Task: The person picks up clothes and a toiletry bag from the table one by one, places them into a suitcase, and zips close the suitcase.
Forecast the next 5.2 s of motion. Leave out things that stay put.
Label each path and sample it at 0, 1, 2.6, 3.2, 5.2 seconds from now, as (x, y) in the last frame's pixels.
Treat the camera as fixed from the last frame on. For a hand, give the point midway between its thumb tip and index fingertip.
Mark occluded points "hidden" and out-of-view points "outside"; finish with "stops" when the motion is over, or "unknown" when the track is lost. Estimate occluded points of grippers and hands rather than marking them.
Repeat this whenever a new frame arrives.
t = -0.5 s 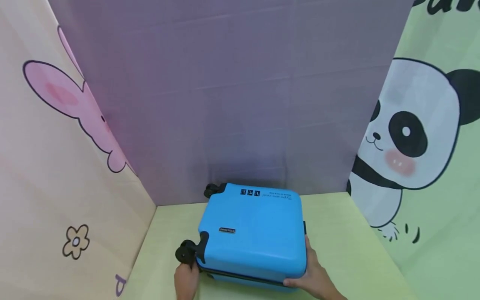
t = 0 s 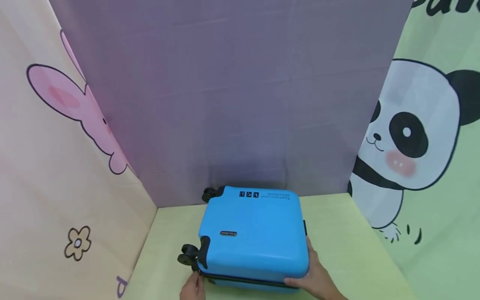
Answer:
blue hard-shell suitcase: (253, 237) (251, 234) (258, 246) (261, 249) (256, 253)
left hand: (201, 280) (197, 261) unknown
right hand: (299, 253) (305, 229) (320, 258) (309, 233) (280, 264)

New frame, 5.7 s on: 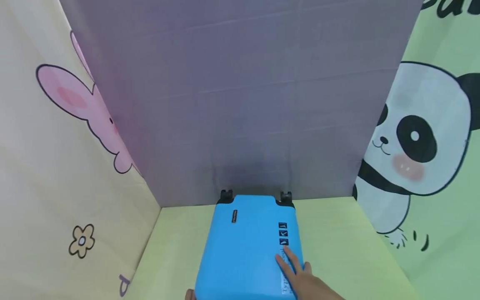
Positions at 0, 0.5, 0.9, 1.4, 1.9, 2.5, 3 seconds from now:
blue hard-shell suitcase: (251, 253) (241, 250) (242, 250) (249, 246) (256, 246) (263, 233) (264, 233)
right hand: (275, 279) (284, 245) (294, 227) (300, 237) (308, 249) (306, 259) (308, 257)

